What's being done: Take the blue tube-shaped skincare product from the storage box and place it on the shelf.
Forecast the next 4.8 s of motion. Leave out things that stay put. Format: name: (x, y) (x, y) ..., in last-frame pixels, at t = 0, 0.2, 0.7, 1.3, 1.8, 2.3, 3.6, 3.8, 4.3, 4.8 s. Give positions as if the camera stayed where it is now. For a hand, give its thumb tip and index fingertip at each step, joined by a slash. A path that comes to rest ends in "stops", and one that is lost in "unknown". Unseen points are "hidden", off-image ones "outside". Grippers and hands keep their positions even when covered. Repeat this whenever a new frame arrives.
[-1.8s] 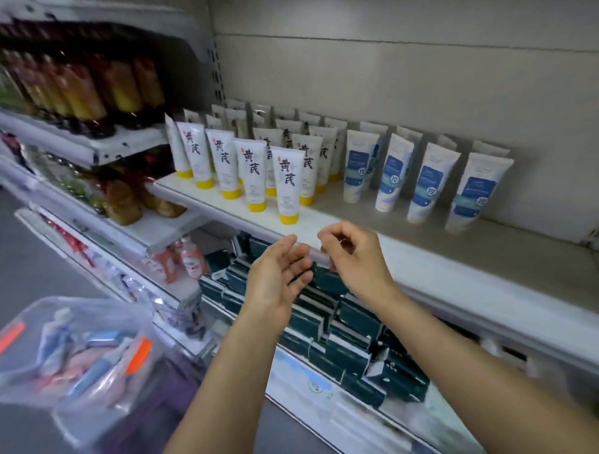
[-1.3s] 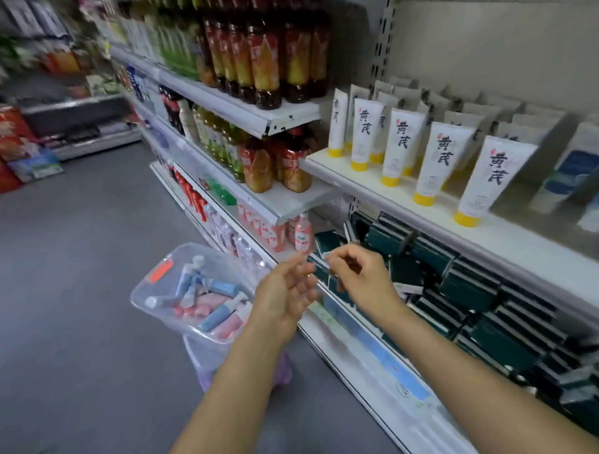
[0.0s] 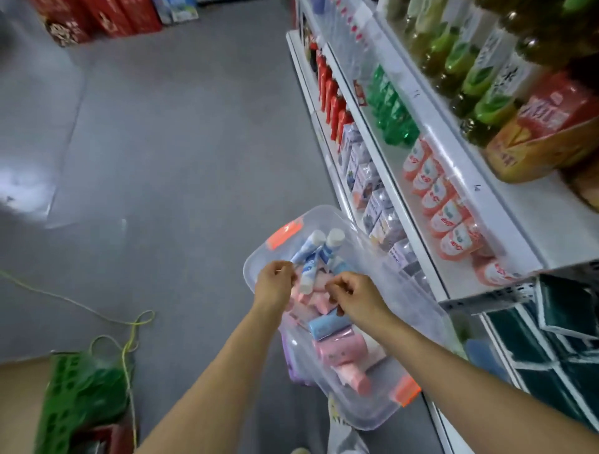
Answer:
white and blue skincare tube: (309, 273) (309, 273) (309, 265) (330, 263) (353, 279) outside hidden hidden hidden hidden
white and blue skincare tube: hidden hidden hidden (304, 266) (322, 313) outside hidden hidden hidden hidden
left hand: (289, 272)/(295, 274) (282, 269)/(282, 259) (280, 285)/(279, 269) (308, 276)/(312, 276) (344, 320)/(341, 295) outside unknown
right hand: (331, 286)/(329, 293) (315, 277)/(316, 276) (299, 275)/(318, 259) (334, 275)/(332, 268) (357, 332)/(358, 295) outside unknown

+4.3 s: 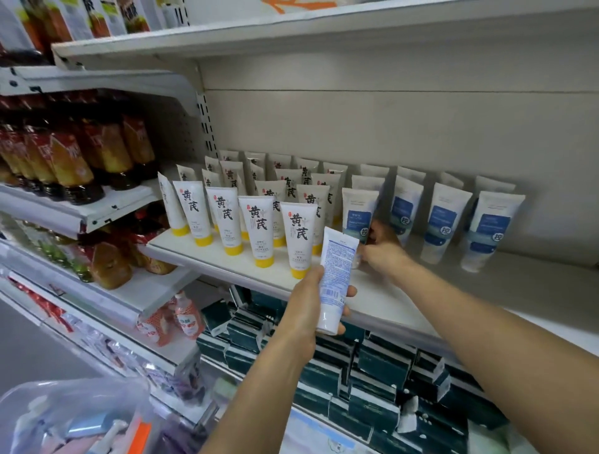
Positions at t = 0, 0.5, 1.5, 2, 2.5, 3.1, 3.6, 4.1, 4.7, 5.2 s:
white and blue skincare tube: (335, 279) (334, 269) (390, 257) (411, 247) (401, 232) (402, 229) (404, 232) (404, 232) hidden hidden
left hand: (323, 267)/(348, 274) (326, 260)/(349, 266) (402, 262)/(385, 247) (414, 277)/(395, 240) (369, 267)/(364, 254) (398, 259)/(399, 250) (377, 261)/(374, 251) (295, 304)/(295, 293) (100, 396)/(108, 392) outside
right hand: (343, 245)/(353, 222) (340, 239)/(349, 218) (391, 251)/(379, 252) (394, 255)/(395, 242) (387, 242)/(394, 222) (385, 246)/(395, 225) (426, 265)/(422, 267) (344, 299)/(335, 302) (160, 381)/(134, 391) (54, 436)/(21, 446)

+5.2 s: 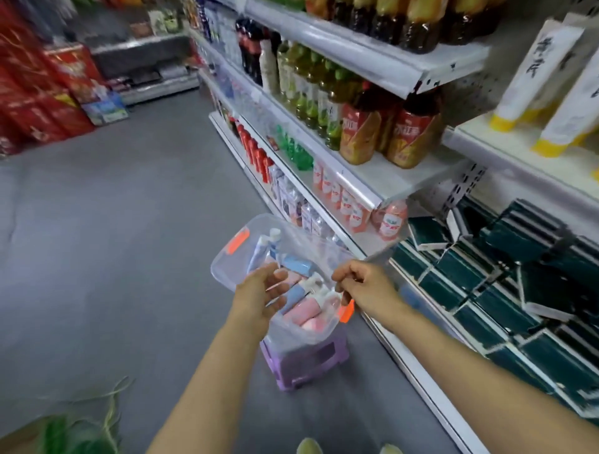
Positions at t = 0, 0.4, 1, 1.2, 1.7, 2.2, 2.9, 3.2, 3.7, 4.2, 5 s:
white and blue skincare tube: (275, 246) (275, 246) (275, 246) (275, 246) (274, 248) (274, 257) (282, 268) (291, 267) (291, 246) (355, 250) outside
white and blue skincare tube: (259, 253) (259, 253) (259, 253) (259, 253) (259, 253) (259, 253) (264, 267) (262, 274) (265, 262) (316, 244) outside
left hand: (276, 268)/(281, 266) (244, 254)/(249, 253) (260, 239)/(260, 236) (262, 237)/(257, 237) (259, 242)/(262, 246) (270, 247)/(272, 248) (267, 252)/(272, 254) (272, 261)/(271, 261) (286, 250)/(283, 251) (347, 252)/(341, 245) outside
right hand: (349, 284)/(335, 281) (316, 265)/(305, 262) (279, 236)/(279, 237) (276, 232)/(272, 242) (275, 239)/(268, 250) (268, 248)/(269, 254) (270, 259)/(270, 259) (283, 268)/(286, 262) (304, 250)/(290, 259) (355, 272)/(345, 267) outside

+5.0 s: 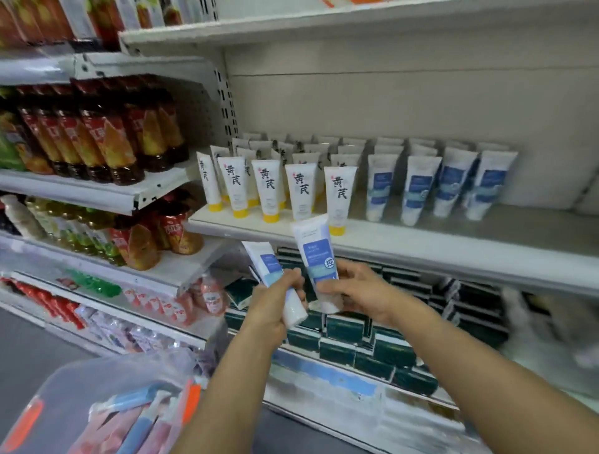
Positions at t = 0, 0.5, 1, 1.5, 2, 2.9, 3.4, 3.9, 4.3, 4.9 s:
white and blue skincare tube: (319, 261) (452, 201) (463, 196) (457, 194) stops
white and blue skincare tube: (274, 281) (389, 255) (419, 232) (427, 228) (437, 223) (470, 213) (510, 206) (492, 198) (492, 197) (500, 192)
left hand: (301, 274)/(298, 279) (398, 246)/(397, 250) (428, 226)/(426, 231) (437, 217)/(435, 222) (425, 208)/(441, 215) (469, 182)/(480, 191) (455, 199)/(449, 203) (454, 200)/(447, 204) (449, 204)/(438, 209) (429, 214)/(438, 218)
right hand: (316, 289)/(312, 272) (431, 225)/(436, 207) (446, 217)/(453, 201) (441, 219)/(454, 203) (480, 210)/(480, 211) (476, 238)/(464, 233) (490, 226)/(494, 210) (470, 216)/(482, 205) (479, 229)/(497, 213) (488, 224)/(494, 218)

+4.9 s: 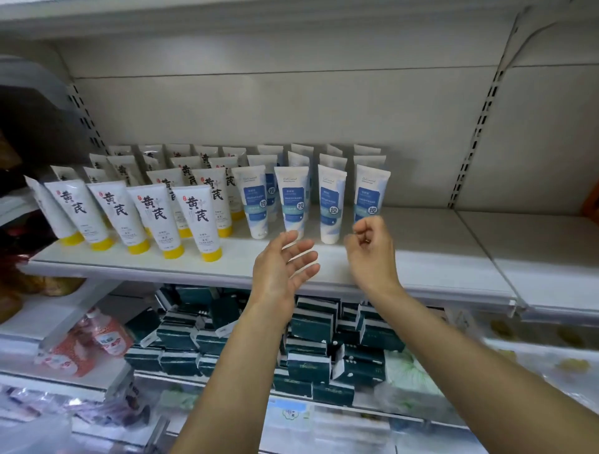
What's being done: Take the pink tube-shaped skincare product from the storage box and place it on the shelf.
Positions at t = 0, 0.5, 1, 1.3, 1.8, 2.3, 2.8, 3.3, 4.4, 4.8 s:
left hand: (286, 234)/(299, 237) (160, 279)/(174, 275) outside/(18, 372) outside outside outside outside outside outside outside
right hand: (352, 237)/(354, 231) (225, 269)/(223, 261) (75, 342)/(76, 331) outside outside outside outside outside outside outside

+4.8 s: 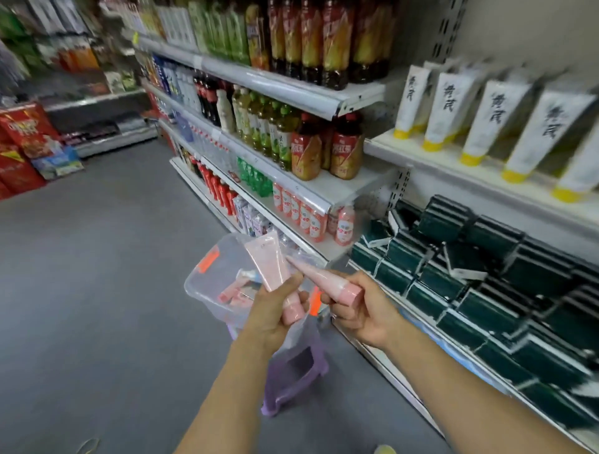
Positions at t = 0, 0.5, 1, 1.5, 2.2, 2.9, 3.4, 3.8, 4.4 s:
pink skincare tube: (326, 281) (473, 273) outside outside outside outside outside outside outside
pink skincare tube: (275, 275) (394, 257) outside outside outside outside outside outside outside
left hand: (304, 282)/(302, 277) (435, 266)/(422, 256) outside outside outside outside outside outside outside
right hand: (340, 281)/(320, 275) (448, 296)/(438, 289) outside outside outside outside outside outside outside

